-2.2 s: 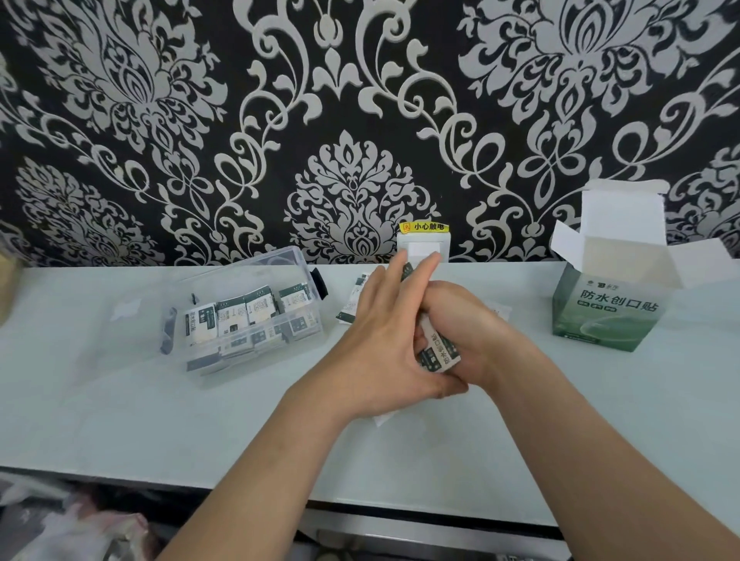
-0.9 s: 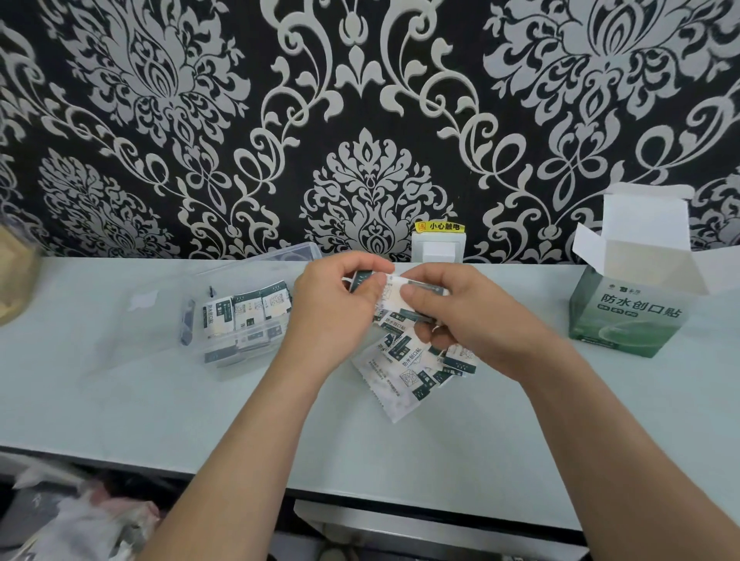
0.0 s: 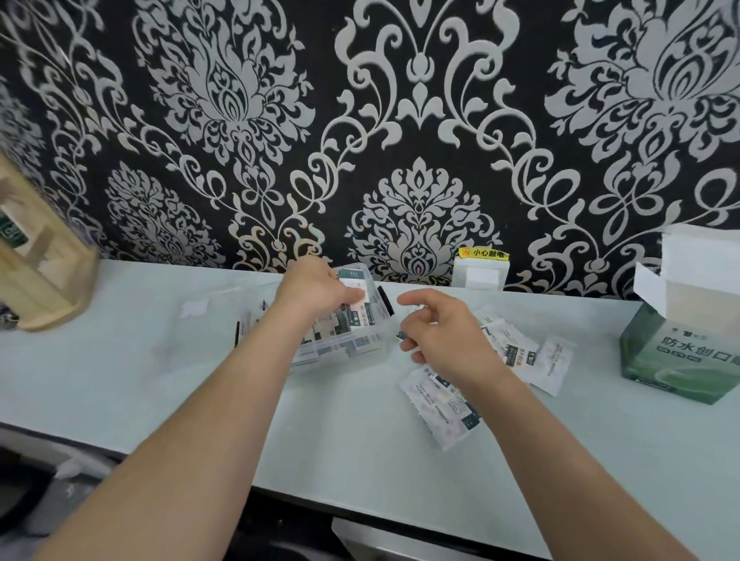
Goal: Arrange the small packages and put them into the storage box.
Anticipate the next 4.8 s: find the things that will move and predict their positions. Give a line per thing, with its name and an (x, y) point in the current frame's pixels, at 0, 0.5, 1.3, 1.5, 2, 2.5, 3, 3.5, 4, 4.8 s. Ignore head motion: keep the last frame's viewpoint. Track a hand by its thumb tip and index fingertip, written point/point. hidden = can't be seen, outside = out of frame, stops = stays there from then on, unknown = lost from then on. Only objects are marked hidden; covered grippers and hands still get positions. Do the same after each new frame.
stack of white and green bandage packets: hidden hidden hidden hidden (506, 375) (555, 362) (553, 389) (545, 336) (502, 333) (486, 331)
left hand: (365, 294)/(335, 296) (370, 306)/(347, 307) (337, 301)/(352, 302) (450, 356)/(463, 352) (498, 393)/(487, 346) (493, 390)/(498, 329) (497, 380)/(498, 317) (505, 360)/(502, 342) (526, 311)/(525, 300) (512, 300)/(487, 285)
right hand: (412, 320)/(396, 299) (409, 321)/(393, 303) (456, 327)/(448, 312) (465, 363)/(473, 307) (510, 386)/(488, 331) (545, 335)/(541, 322) (528, 384)/(532, 329) (556, 327)/(534, 301) (520, 289)/(497, 287) (491, 300)/(468, 281)

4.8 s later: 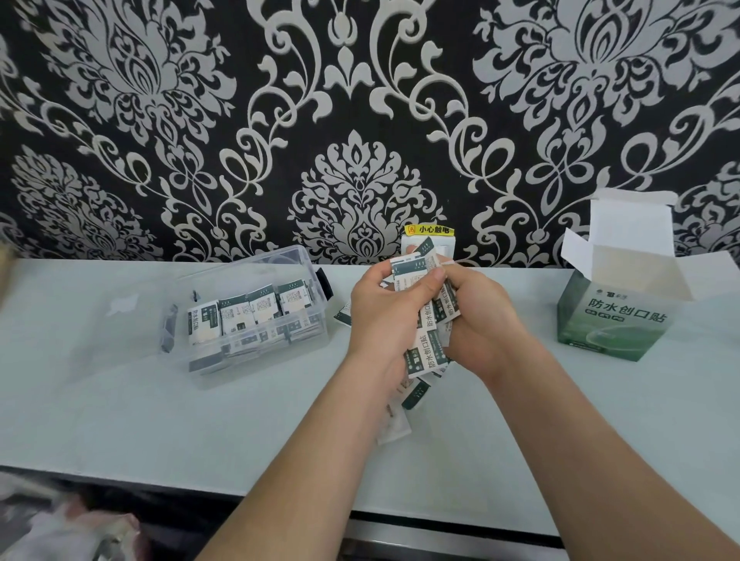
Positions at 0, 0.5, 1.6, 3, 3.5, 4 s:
stack of white and green bandage packets: (423, 307) (426, 334) (423, 336) (424, 342) (473, 327) (459, 324)
left hand: (445, 272)/(423, 259) (415, 271)/(410, 241) (441, 371)/(446, 253) (377, 349)/(389, 327) (417, 352)/(410, 311) (393, 303)/(418, 288)
right hand: (428, 274)/(404, 257) (412, 271)/(384, 286) (397, 316)/(378, 314) (385, 291)/(361, 316) (456, 299)/(436, 279) (433, 275)/(413, 309)

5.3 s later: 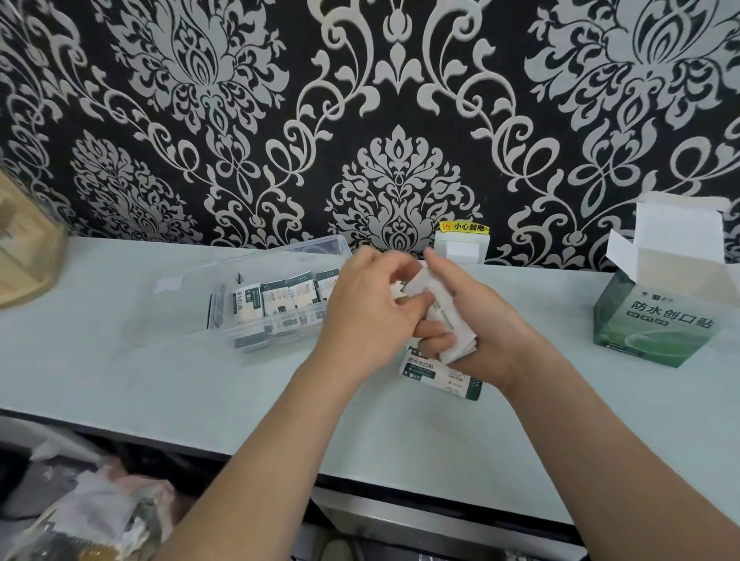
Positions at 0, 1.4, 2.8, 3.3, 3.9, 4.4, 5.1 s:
stack of white and green bandage packets: (441, 315) (376, 264) (332, 278) stops
stack of white and green bandage packets: hidden hidden hidden (440, 372) (438, 381) (490, 319) (460, 316)
left hand: (428, 290)/(429, 275) (351, 255)/(371, 242) (329, 282)/(326, 279) (322, 282)/(328, 283) (414, 306)/(436, 308) (418, 322)/(415, 284) (441, 289)/(452, 283)
right hand: (417, 253)/(393, 279) (393, 265)/(387, 296) (327, 269)/(329, 258) (376, 263)/(367, 255) (436, 394)/(439, 357) (484, 315)/(507, 331) (447, 312)/(434, 314)

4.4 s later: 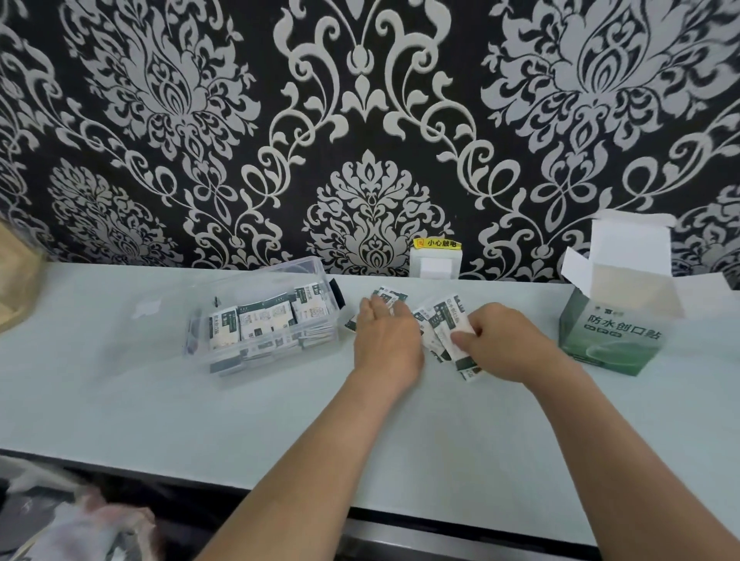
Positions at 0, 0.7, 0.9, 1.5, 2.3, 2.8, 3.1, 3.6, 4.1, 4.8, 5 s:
stack of white and green bandage packets: (459, 335) (426, 335) (435, 316) (422, 320) (454, 311) (419, 315) (418, 334) (402, 319) (318, 313) (245, 321) (246, 322)
left hand: (392, 339)/(390, 301) (407, 310)/(417, 303) (419, 321)/(448, 312) (396, 272)/(416, 270) (399, 329)/(402, 294) (430, 323)/(418, 260) (410, 316)/(421, 299) (405, 304)/(407, 301) (292, 278)/(288, 271) (215, 301)/(235, 279) (228, 312)/(245, 296)
right hand: (454, 331)/(475, 347) (417, 330)/(403, 333) (414, 308)/(401, 309) (403, 296)/(390, 311) (451, 294)/(431, 301) (404, 309)/(389, 320) (408, 282)/(392, 313) (412, 290)/(406, 303) (319, 312)/(322, 308) (239, 323)/(250, 307) (246, 328)/(248, 319)

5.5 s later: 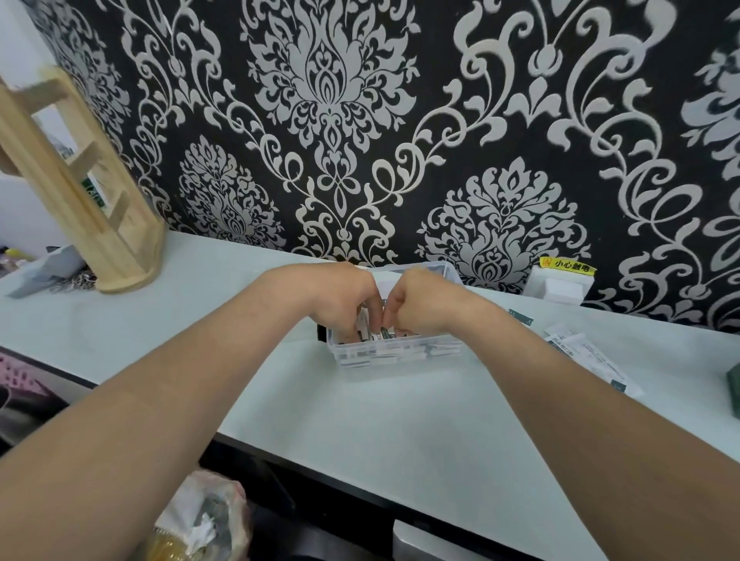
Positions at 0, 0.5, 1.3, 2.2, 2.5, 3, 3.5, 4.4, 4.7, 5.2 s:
stack of white and green bandage packets: (365, 324) (355, 332) (340, 332) (338, 317) stops
stack of white and green bandage packets: hidden hidden (589, 363) (589, 363) (580, 362) (598, 370) (582, 388) (649, 349) (667, 363) (661, 372)
left hand: (353, 338)/(380, 331) (355, 322)/(365, 325) (332, 307)/(369, 328) (543, 382)/(548, 347) (555, 383)/(553, 363) (527, 361)/(525, 335) (534, 378)/(533, 335) (621, 353)/(591, 309) (608, 399)/(572, 343) (553, 349)/(573, 345)
right hand: (392, 317)/(386, 328) (361, 322)/(376, 353) (331, 352)/(344, 352) (566, 370)/(585, 316) (572, 393)/(574, 337) (626, 368)/(593, 361) (557, 396)/(567, 371) (624, 331)/(600, 346) (659, 359)/(633, 358) (645, 360)/(623, 365)

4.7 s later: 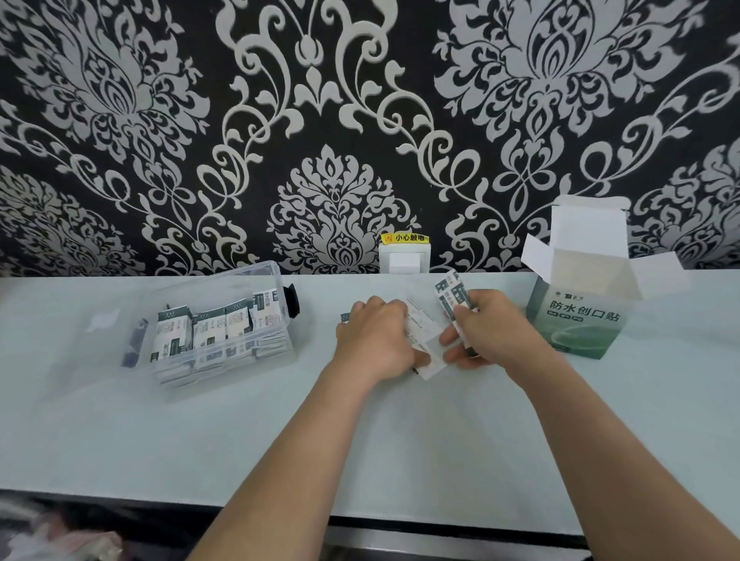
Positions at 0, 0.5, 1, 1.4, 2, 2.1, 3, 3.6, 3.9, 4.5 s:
stack of white and green bandage packets: (458, 310) (450, 319) (428, 286) (405, 285) (364, 291) (360, 291) (326, 278) (163, 272) (176, 302) (181, 331)
left hand: (430, 352)/(404, 308) (376, 319)/(396, 310) (425, 331)/(444, 325) (383, 304)/(414, 289) (356, 269)/(367, 262) (368, 270)/(376, 263) (312, 285)/(327, 261) (172, 294)/(169, 283) (173, 310)/(177, 294) (176, 315)/(199, 305)
right hand: (461, 307)/(445, 311) (449, 311)/(434, 319) (425, 283)/(397, 280) (405, 280)/(384, 289) (397, 271)/(376, 266) (386, 267)/(372, 256) (350, 263)/(349, 243) (188, 270)/(192, 243) (200, 299)/(206, 274) (218, 316)/(209, 295)

